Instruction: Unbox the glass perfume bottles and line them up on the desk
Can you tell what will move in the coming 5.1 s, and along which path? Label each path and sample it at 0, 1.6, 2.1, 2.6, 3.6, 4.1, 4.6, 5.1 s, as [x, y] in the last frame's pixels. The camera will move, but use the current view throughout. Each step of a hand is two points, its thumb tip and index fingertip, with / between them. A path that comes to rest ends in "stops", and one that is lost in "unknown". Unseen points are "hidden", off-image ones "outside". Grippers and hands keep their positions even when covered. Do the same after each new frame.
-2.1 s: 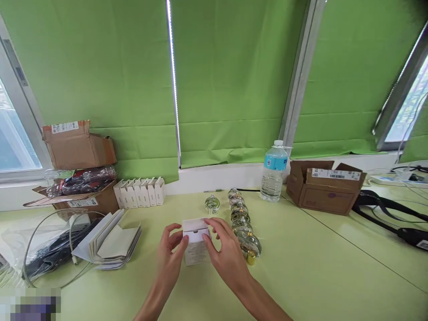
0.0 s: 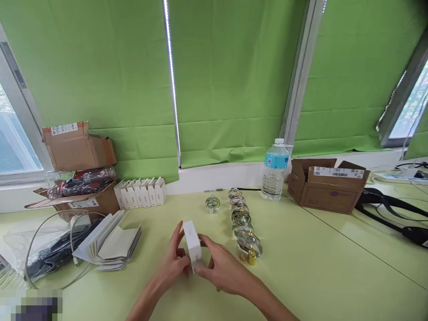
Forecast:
white perfume carton with red picture: [192, 245] [183, 188] stops
white perfume carton with printed text: [160, 192] [160, 192] [160, 192] [161, 189] [159, 198] [185, 223] [196, 250] [195, 244]
left hand: [190, 259]/[183, 223] [180, 194]/[177, 194] [173, 194]/[168, 189] [162, 194]/[158, 184] [160, 193]/[164, 192] [170, 219]/[174, 219] [176, 244]/[179, 231] [151, 234]/[155, 229]

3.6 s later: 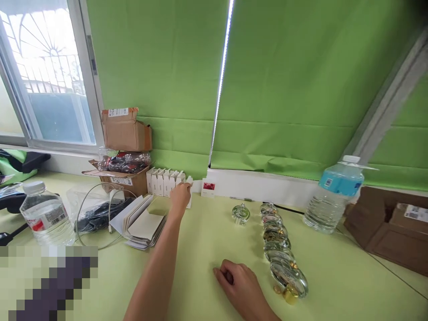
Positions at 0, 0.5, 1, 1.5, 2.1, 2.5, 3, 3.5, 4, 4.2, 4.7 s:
white perfume carton with printed text: [187, 193] [214, 228] [224, 261] [223, 254] stops
white folded cardboard insert: hidden hidden hidden hidden hidden hidden hidden [134, 212] [167, 216] [176, 220] [181, 240]
left hand: [189, 188]/[192, 188] [201, 219]/[204, 220] [207, 248]/[210, 234] [180, 228]/[184, 224] [140, 210]/[135, 202] [94, 273]/[77, 261] [143, 239]/[142, 225] [148, 230]/[146, 220] [161, 213]/[165, 197] [160, 215]/[162, 199] [160, 228]/[144, 209]
right hand: [219, 268]/[225, 284] [234, 270]/[229, 260] [237, 276]/[232, 263] [235, 270]/[230, 253] [244, 286]/[260, 305] [249, 305]/[261, 319] [248, 313]/outside [246, 313]/[245, 314] [248, 316]/[246, 317] [246, 315]/[244, 316] [207, 307]/[196, 277]

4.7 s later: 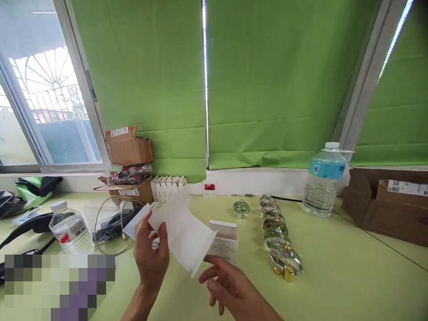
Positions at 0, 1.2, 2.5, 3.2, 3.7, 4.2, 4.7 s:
white perfume carton with printed text: [225, 245] [225, 245] [225, 245] [245, 271] [248, 276] [244, 272] [245, 273]
white folded cardboard insert: [183, 234] [213, 240] [260, 222] [253, 225] [250, 230] [250, 234] [248, 240]
left hand: [164, 226]/[149, 212] [208, 246]/[207, 234] [214, 250]/[204, 227] [232, 260]/[227, 242] [233, 270]/[228, 247] [232, 266]/[229, 250] [232, 265]/[227, 249]
right hand: [207, 281]/[200, 263] [230, 250]/[221, 237] [271, 220]/[270, 225] [268, 225]/[262, 219] [266, 229]/[256, 220] [263, 232]/[257, 227] [266, 234]/[260, 224]

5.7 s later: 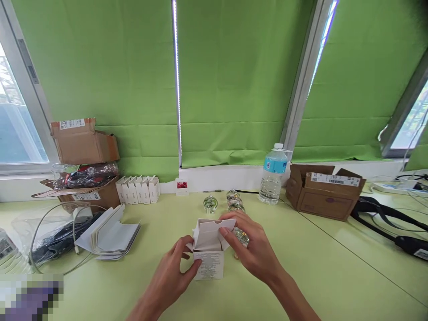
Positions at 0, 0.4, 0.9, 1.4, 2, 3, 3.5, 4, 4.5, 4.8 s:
white perfume carton with printed text: [209, 264] [209, 265] [209, 264] [209, 264] [187, 229] stops
white folded cardboard insert: [211, 235] [207, 235] [208, 237] [207, 239] [186, 219] stops
oval glass perfume bottle: hidden hidden hidden hidden hidden [241, 242] [222, 241] [204, 255] [200, 252] [200, 253]
small gold spray nozzle: [238, 256] [238, 256] [238, 256] [238, 256] [238, 256] [238, 256] hidden hidden hidden [232, 245]
left hand: [198, 260]/[196, 243] [197, 260]/[193, 242] [196, 259]/[191, 234] [197, 259]/[191, 233] [188, 247]/[181, 226] [182, 241]/[176, 226] [186, 244]/[183, 233] [203, 262]/[204, 254] [200, 259]/[200, 250] [201, 259]/[200, 250]
right hand: [224, 230]/[222, 232] [215, 227]/[214, 231] [220, 230]/[216, 228] [220, 234]/[215, 235] [225, 230]/[219, 229] [251, 247]/[251, 248] [229, 243]/[231, 247] [212, 258]/[209, 259] [233, 245]/[231, 249] [242, 256]/[235, 255]

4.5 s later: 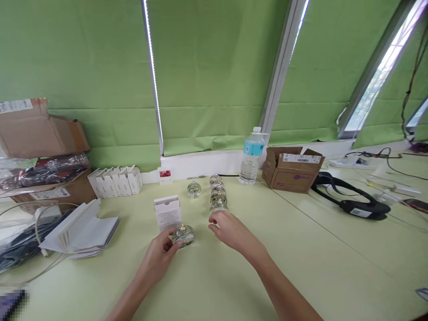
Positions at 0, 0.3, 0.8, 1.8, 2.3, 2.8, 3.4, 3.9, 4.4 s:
gold perfume cap: hidden hidden hidden hidden hidden hidden hidden [222, 230] [188, 220]
small gold spray nozzle: hidden [213, 225] [192, 224] hidden hidden hidden [185, 227] stops
right hand: [214, 225]/[212, 228] [222, 233]/[215, 233] [194, 224]/[190, 226] [186, 231]/[178, 230] [185, 231]/[178, 227] [184, 231]/[179, 229] [200, 212]/[192, 215] [230, 233]/[225, 234] [188, 223]/[182, 218]

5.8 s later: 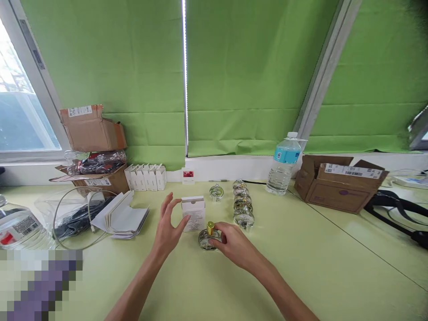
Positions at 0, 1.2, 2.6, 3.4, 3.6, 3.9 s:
white perfume carton with printed text: [194, 216] [207, 232] [210, 228] [213, 226] [213, 226] [212, 230]
oval glass perfume bottle: [209, 239] [210, 220] [207, 230] [213, 225] hidden hidden
gold perfume cap: [211, 228] [227, 219] [211, 230] [213, 226] hidden hidden
left hand: [186, 215]/[183, 202] [197, 234]/[209, 234] [204, 236]/[207, 221] [205, 235]/[210, 226] [204, 231]/[208, 227] [200, 227]/[200, 220]
right hand: [212, 239]/[216, 242] [221, 226]/[217, 214] [209, 242]/[209, 232] [226, 227]/[218, 229] [228, 223]/[225, 223] [228, 229]/[215, 220]

